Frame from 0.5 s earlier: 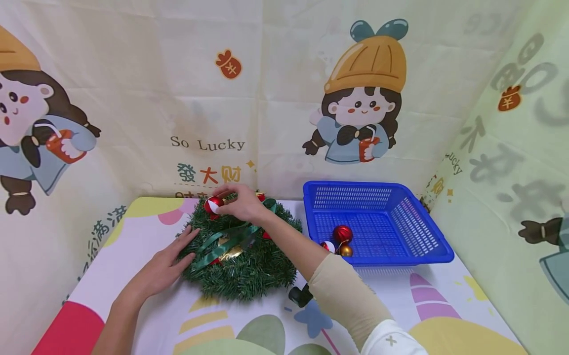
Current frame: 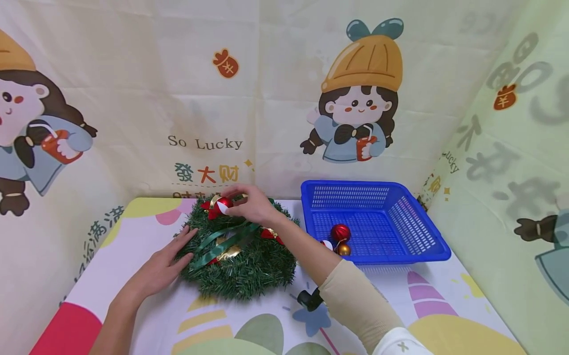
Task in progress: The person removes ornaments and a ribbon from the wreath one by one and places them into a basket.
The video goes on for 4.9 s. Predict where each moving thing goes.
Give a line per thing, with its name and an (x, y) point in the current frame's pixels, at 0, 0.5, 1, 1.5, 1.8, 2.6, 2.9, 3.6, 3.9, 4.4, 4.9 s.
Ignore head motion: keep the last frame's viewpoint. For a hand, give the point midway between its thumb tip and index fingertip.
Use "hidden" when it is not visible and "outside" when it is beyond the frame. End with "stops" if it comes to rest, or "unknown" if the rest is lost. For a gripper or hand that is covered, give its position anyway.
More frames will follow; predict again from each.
red and white ball ornament: (223, 206) (234, 206) (242, 209) (254, 212) (265, 214) (298, 215) (314, 212) (324, 219) (323, 223) (321, 230) (323, 232)
right hand: (219, 205) (231, 206) (240, 208) (253, 211) (265, 213) (300, 214) (315, 212) (324, 220) (322, 225) (320, 231) (319, 232)

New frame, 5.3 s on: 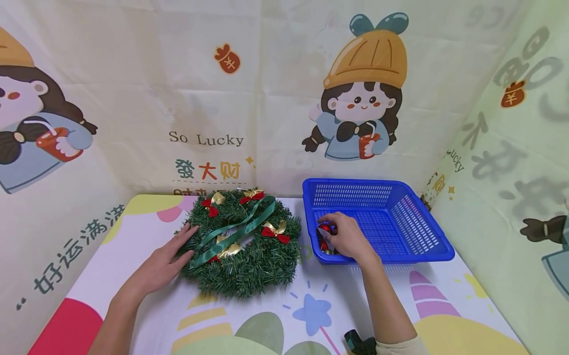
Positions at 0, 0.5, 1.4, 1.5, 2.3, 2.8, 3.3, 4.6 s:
right hand: (322, 230) (321, 228) (319, 218) (318, 215) (281, 199) (271, 195) (267, 200) (264, 199)

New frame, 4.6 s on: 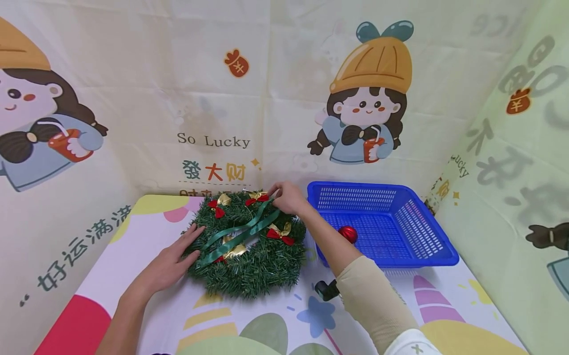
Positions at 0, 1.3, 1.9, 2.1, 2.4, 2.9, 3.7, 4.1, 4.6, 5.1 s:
green satin ribbon: (244, 231) (249, 226) (250, 224) (251, 223) (254, 222) (262, 217) (278, 213) (293, 209) (307, 208) (323, 210)
right hand: (270, 201) (276, 193) (279, 189) (282, 187) (287, 185) (296, 184) (319, 176) (334, 173) (346, 174) (363, 175)

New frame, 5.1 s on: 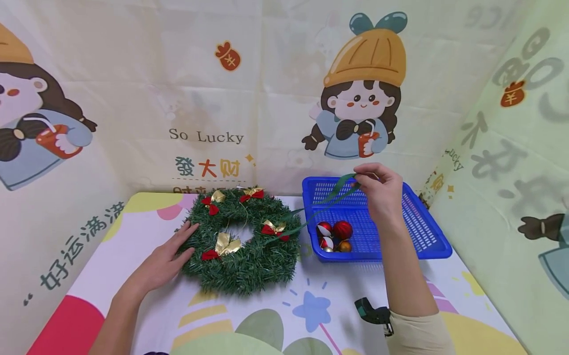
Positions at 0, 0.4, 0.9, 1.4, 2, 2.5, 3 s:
green satin ribbon: (317, 206) (333, 207) (344, 207) (355, 210) (365, 226) (348, 232) hidden
right hand: (357, 170) (372, 171) (390, 175) (404, 184) (398, 190) (360, 200) unknown

